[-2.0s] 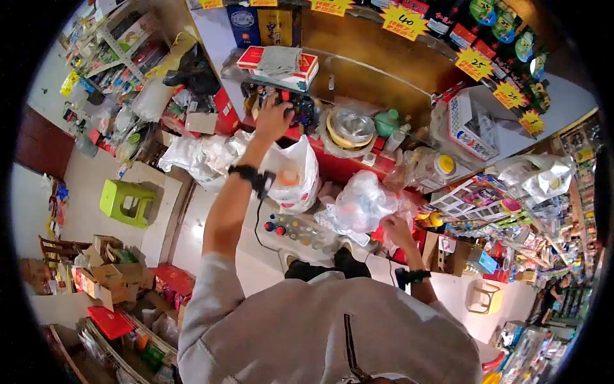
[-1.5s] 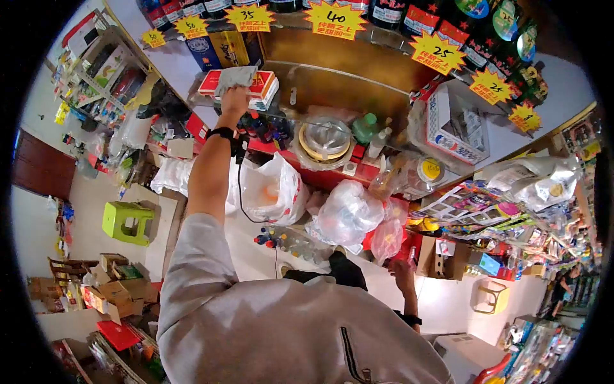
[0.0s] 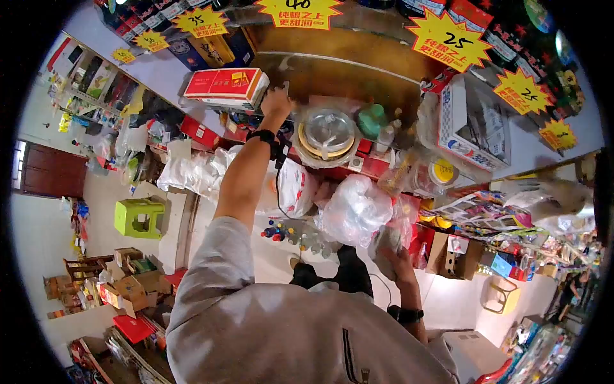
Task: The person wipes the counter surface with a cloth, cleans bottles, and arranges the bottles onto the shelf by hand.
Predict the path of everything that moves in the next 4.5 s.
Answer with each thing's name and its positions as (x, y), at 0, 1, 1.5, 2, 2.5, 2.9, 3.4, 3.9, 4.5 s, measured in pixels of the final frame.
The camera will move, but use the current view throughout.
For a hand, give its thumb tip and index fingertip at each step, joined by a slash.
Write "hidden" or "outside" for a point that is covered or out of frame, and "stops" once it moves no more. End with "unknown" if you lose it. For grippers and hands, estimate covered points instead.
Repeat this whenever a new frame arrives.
grey cleaning cloth: (386, 250) (355, 239) (361, 232) (390, 103) (373, 105) (379, 81) (352, 79) (370, 84) (308, 87)
small grey utility knife: (286, 88) (229, 79) (225, 85) stops
left hand: (295, 96)/(282, 93) (223, 84)/(223, 78) (249, 94)/(257, 74) (282, 110)/(286, 92) (295, 106)/(292, 101) (294, 106)/(289, 98) stops
right hand: (389, 249)/(389, 240) (371, 244)/(372, 238) (375, 240)/(377, 232) (392, 138)/(400, 124) (366, 127)/(373, 107) (381, 86)/(396, 72) (371, 102)/(374, 81) (382, 99)/(389, 81) (322, 117)/(328, 95)

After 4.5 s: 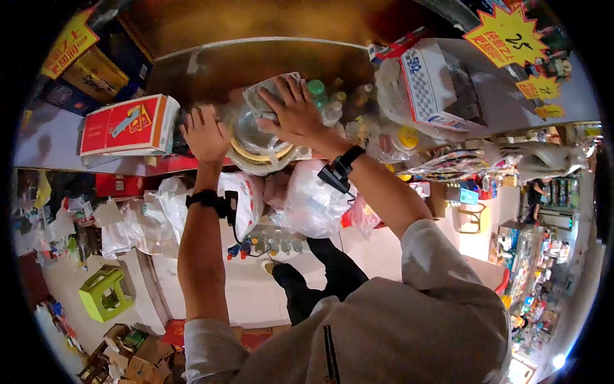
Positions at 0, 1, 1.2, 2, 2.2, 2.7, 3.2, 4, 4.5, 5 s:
grey cleaning cloth: (275, 101) (203, 66) (186, 73) (176, 76) (208, 66) (194, 67) (176, 73) (183, 76) (186, 74) (176, 82)
stack of flat red and white boxes: (128, 127) (128, 127) (128, 127) (128, 127) (128, 127) (128, 127) (128, 127) (128, 127) (126, 129) (115, 119)
left hand: (222, 119)/(213, 107) (223, 123)/(212, 111) (222, 124)/(211, 112) (222, 124)/(211, 114) (222, 124)/(210, 111) (221, 123)/(210, 113) (222, 125)/(212, 115) (176, 151)/(155, 114) (169, 145)/(171, 117) (142, 143)/(129, 111)
right hand: (267, 120)/(267, 88) (207, 75)/(197, 57) (193, 79)/(175, 68) (179, 83)/(166, 77) (219, 80)/(196, 71) (204, 81)/(182, 75) (170, 83)/(160, 77) (189, 94)/(171, 84) (185, 101)/(175, 92) (165, 98)/(153, 91)

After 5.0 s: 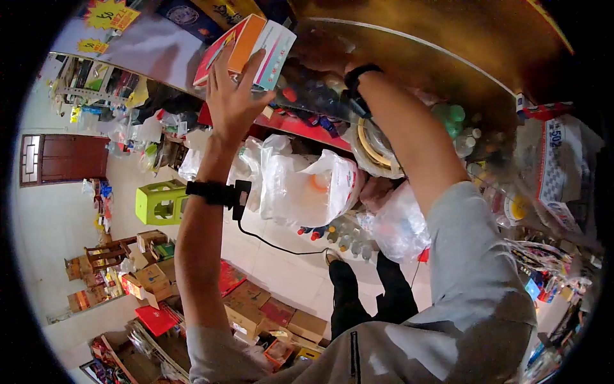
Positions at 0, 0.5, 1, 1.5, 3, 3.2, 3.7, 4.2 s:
grey cleaning cloth: (321, 46) (331, 82) (401, 127) (358, 98) (394, 97) (382, 88) (503, 176) (471, 173)
stack of flat red and white boxes: (246, 56) (248, 57) (260, 61) (258, 66) (264, 60) stops
left hand: (271, 91)/(268, 52) (292, 88)/(293, 56) (302, 88)/(310, 72) (301, 119)/(307, 93) (420, 119)/(412, 89) (417, 109)/(407, 83) (513, 199)/(519, 172) (474, 187)/(490, 174)
right hand: (305, 57)/(294, 46) (299, 103)/(290, 85) (397, 143)/(385, 115) (344, 113)/(345, 85) (501, 206)/(505, 198) (498, 251)/(501, 245) (478, 287)/(480, 280) (467, 283)/(469, 276)

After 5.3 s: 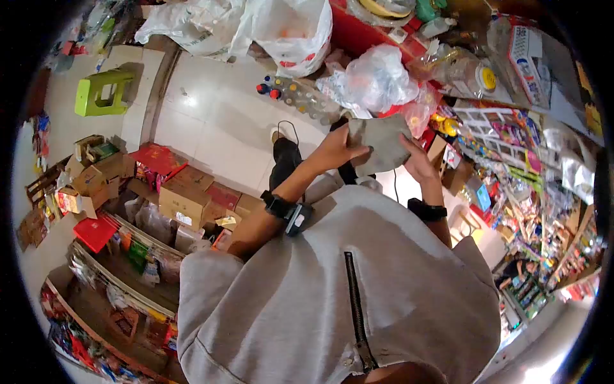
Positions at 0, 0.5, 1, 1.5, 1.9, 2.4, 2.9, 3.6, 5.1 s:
grey cleaning cloth: (380, 144) (369, 166) (416, 86) outside outside outside outside outside outside
left hand: (373, 149)/(368, 132) (351, 154)/(352, 142) (305, 83)/(308, 75) outside unknown
right hand: (405, 136)/(396, 129) (396, 170)/(386, 156) (438, 91)/(428, 82) (432, 8)/outside outside outside outside outside outside

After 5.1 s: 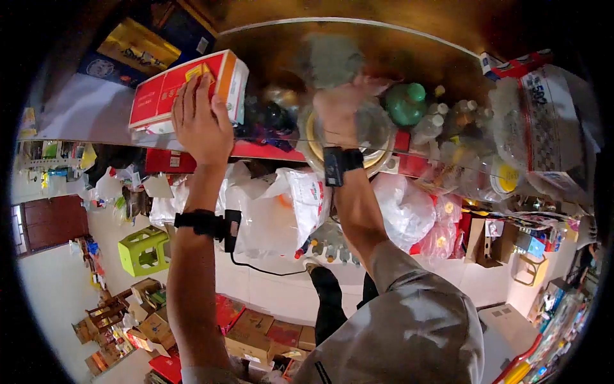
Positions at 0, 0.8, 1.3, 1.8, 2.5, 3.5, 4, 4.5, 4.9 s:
grey cleaning cloth: (329, 60) (410, 87) (476, 147) (284, 116) (335, 132) (445, 154) (432, 217) (433, 159) (443, 147)
left hand: (218, 94)/(211, 75) (222, 92)/(216, 74) (224, 93)/(217, 75) (220, 95)/(211, 77) (222, 96)/(214, 76) (213, 98)/(203, 77) (340, 262)/(338, 241) (351, 280)/(355, 268) (305, 302)/(303, 295)
right hand: (359, 64)/(341, 46) (445, 102)/(430, 77) (494, 174)/(493, 150) (326, 115)/(303, 95) (373, 136)/(352, 113) (457, 155)/(453, 150) (437, 223)/(446, 206) (428, 181)/(427, 158) (433, 165)/(433, 140)

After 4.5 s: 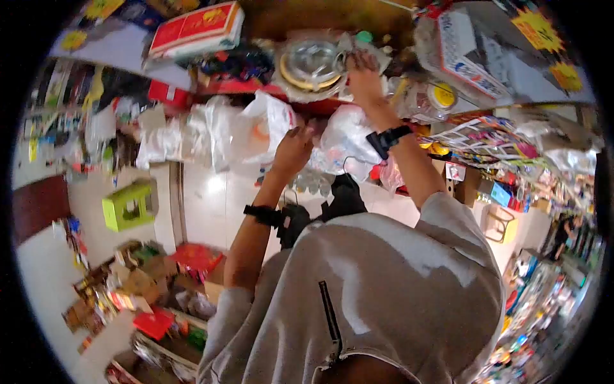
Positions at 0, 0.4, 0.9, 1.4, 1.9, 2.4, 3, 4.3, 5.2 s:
grey cleaning cloth: (363, 58) (373, 55) (349, 57) (379, 56) (381, 62) (331, 47) (329, 45) hidden hidden
left hand: (311, 141)/(313, 131) (276, 184)/(275, 181) (302, 159)/(299, 146) (391, 67)/(389, 45) (401, 68)/(395, 48) (346, 51)/(335, 35) (350, 53)/(348, 41) (236, 108)/(230, 106) (221, 101)/(219, 102)
right hand: (361, 72)/(359, 57) (367, 67)/(365, 52) (332, 72)/(337, 47) (403, 58)/(404, 44) (403, 60)/(403, 45) unknown

